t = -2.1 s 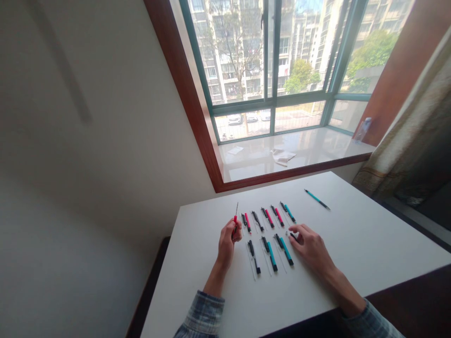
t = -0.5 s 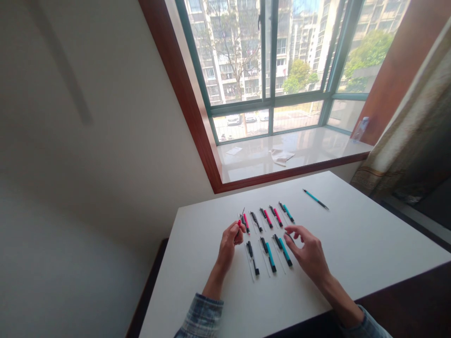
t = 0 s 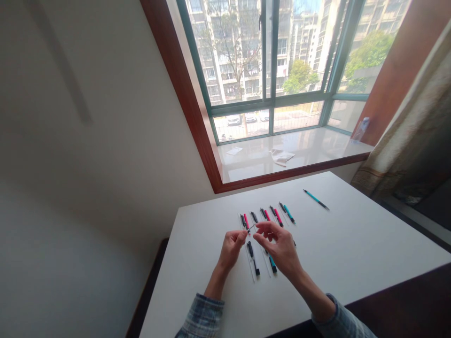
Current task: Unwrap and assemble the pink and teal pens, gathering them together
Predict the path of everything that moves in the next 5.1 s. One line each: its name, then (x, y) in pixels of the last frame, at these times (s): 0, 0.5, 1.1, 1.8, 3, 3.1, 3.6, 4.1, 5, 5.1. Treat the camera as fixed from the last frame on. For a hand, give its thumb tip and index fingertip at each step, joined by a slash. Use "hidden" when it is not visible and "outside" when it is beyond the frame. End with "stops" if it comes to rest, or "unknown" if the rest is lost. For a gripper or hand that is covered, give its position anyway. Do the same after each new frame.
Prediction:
thin ink refill: (252, 227) (254, 231) (255, 231) (256, 231) (260, 233) (260, 233) (257, 231) (262, 243) (298, 255) (298, 255)
left hand: (245, 230)/(238, 246) (250, 234)/(238, 248) (251, 235)/(238, 246) (252, 234)/(239, 246) (254, 235)/(241, 247) (254, 235)/(241, 247) (251, 234)/(240, 248) (258, 242)/(247, 256) (260, 242)/(245, 252) (260, 242)/(245, 252)
right hand: (255, 234)/(256, 228) (256, 231)/(257, 232) (297, 227)/(299, 227) (292, 236)/(294, 240) (290, 236)/(288, 231) (291, 236)/(288, 231) (290, 234)/(289, 232) (263, 247)/(259, 244) (296, 254)/(295, 253) (295, 256)/(294, 254)

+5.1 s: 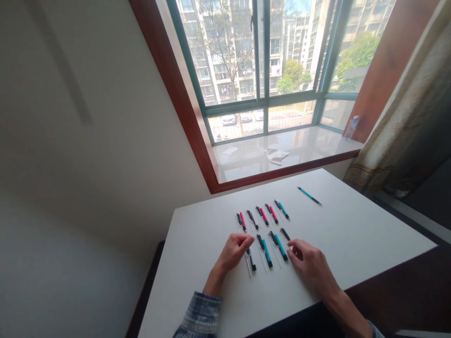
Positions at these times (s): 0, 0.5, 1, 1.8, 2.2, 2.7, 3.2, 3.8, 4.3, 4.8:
pink pen barrel: hidden hidden hidden (243, 230) (246, 232) (251, 235) (257, 231) (271, 222) (298, 237) (293, 244)
left hand: (254, 238)/(240, 249) (253, 236)/(240, 247) (254, 236)/(241, 248) (245, 227)/(250, 225) (247, 229)/(247, 221) (245, 228)/(245, 228) (252, 236)/(253, 233) stops
right hand: (287, 250)/(287, 248) (299, 263)/(296, 259) (292, 253)/(288, 253) (290, 251)/(287, 251) (266, 250)/(264, 242) (261, 246)/(258, 241) (265, 230)/(263, 225) (283, 225)/(277, 221) (308, 253)/(300, 242) (302, 255)/(296, 247)

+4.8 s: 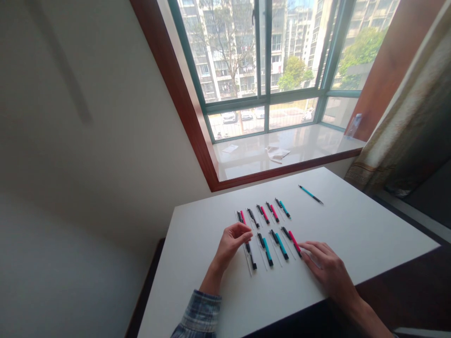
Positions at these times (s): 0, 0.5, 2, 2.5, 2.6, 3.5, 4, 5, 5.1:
left hand: (254, 233)/(252, 234) (254, 234)/(252, 234) (260, 244)/(259, 246) (251, 232)/(252, 232) (252, 233)/(253, 233) (251, 232)/(251, 233) (251, 232)/(251, 233) (248, 231)/(248, 233) (248, 232)/(247, 234)
right hand: (303, 254)/(298, 246) (299, 249)/(295, 245) (263, 247)/(261, 248) (288, 240)/(289, 242) (290, 241)/(292, 243) (290, 242)/(291, 245) (290, 242)/(290, 244) (316, 199)/(321, 196) (317, 201)/(319, 201)

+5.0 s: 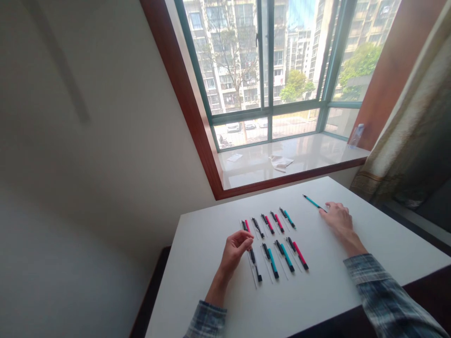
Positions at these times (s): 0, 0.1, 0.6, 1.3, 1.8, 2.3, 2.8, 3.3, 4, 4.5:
teal pen barrel: (314, 203) (312, 203) (255, 216) (251, 231) (251, 230) (251, 228) (251, 228) (251, 229) (237, 230) (241, 231)
black pen grip: hidden hidden (264, 213) (259, 225) (261, 225) (258, 223) (258, 223) (259, 223) (239, 215) (242, 216)
left hand: (254, 239)/(254, 241) (254, 240)/(253, 241) (250, 236)/(244, 221) (250, 234)/(250, 234) (248, 232)/(250, 236) (245, 230)/(249, 238) (245, 230)/(247, 239) (245, 230)/(248, 239) (237, 225)/(240, 232) (240, 227)/(243, 222)
right hand: (321, 209)/(326, 205) (322, 210)/(325, 211) (270, 213)/(270, 213) (262, 217)/(267, 230) (263, 217)/(271, 230) (263, 218)/(262, 224) (263, 219)/(262, 223) (264, 218)/(264, 222) (284, 208)/(282, 208) (300, 227)/(297, 229)

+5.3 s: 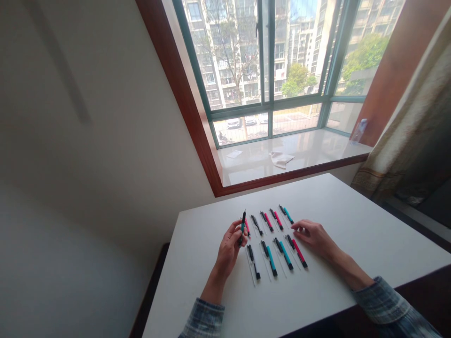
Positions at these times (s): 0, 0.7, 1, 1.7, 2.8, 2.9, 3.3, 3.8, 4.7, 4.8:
teal pen barrel: (242, 230) (249, 235) (248, 238) (253, 235) (256, 238) (255, 239) (256, 237) (254, 235) stops
black pen grip: (244, 217) (257, 229) (257, 233) (258, 232) (260, 236) (259, 236) (259, 235) (258, 233) stops
left hand: (243, 229)/(245, 222) (254, 235)/(254, 234) (255, 238)/(256, 235) (254, 237)/(257, 237) (255, 237)/(259, 247) (255, 237)/(259, 248) (256, 237)/(257, 248) (257, 237)/(257, 235) (255, 236)/(254, 246) (254, 236)/(254, 245)
right hand: (296, 232)/(292, 232) (264, 231)/(277, 237) (255, 225)/(272, 236) (258, 223)/(271, 234) (259, 229)/(274, 234) (258, 229)/(274, 235) (259, 228)/(273, 235) (258, 224)/(273, 235) (257, 228)/(269, 235) (257, 228)/(266, 235)

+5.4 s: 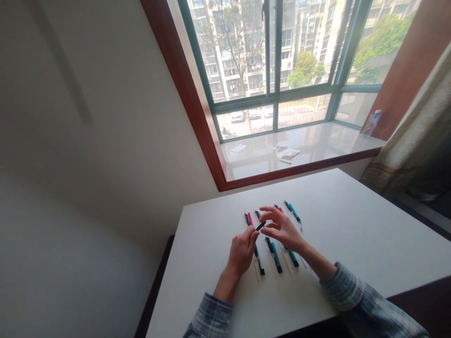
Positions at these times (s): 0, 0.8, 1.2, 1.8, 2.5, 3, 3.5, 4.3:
teal pen barrel: (255, 231) (255, 231) (255, 232) (255, 231) (237, 229) (237, 229) (240, 231) (241, 228)
black pen grip: (261, 225) (260, 226) (260, 226) (265, 220) (297, 215) (320, 217) (310, 228) (309, 233)
left hand: (257, 231)/(257, 239) (257, 232)/(256, 241) (257, 232)/(256, 242) (257, 231)/(254, 243) (235, 222)/(240, 232) (236, 223)/(241, 233) stops
right hand: (263, 229)/(260, 210) (265, 225)/(262, 212) (264, 225)/(262, 213) (269, 219)/(267, 208) (297, 206)/(295, 200) (318, 220)/(318, 210) (308, 228)/(307, 227) (308, 235)/(303, 226)

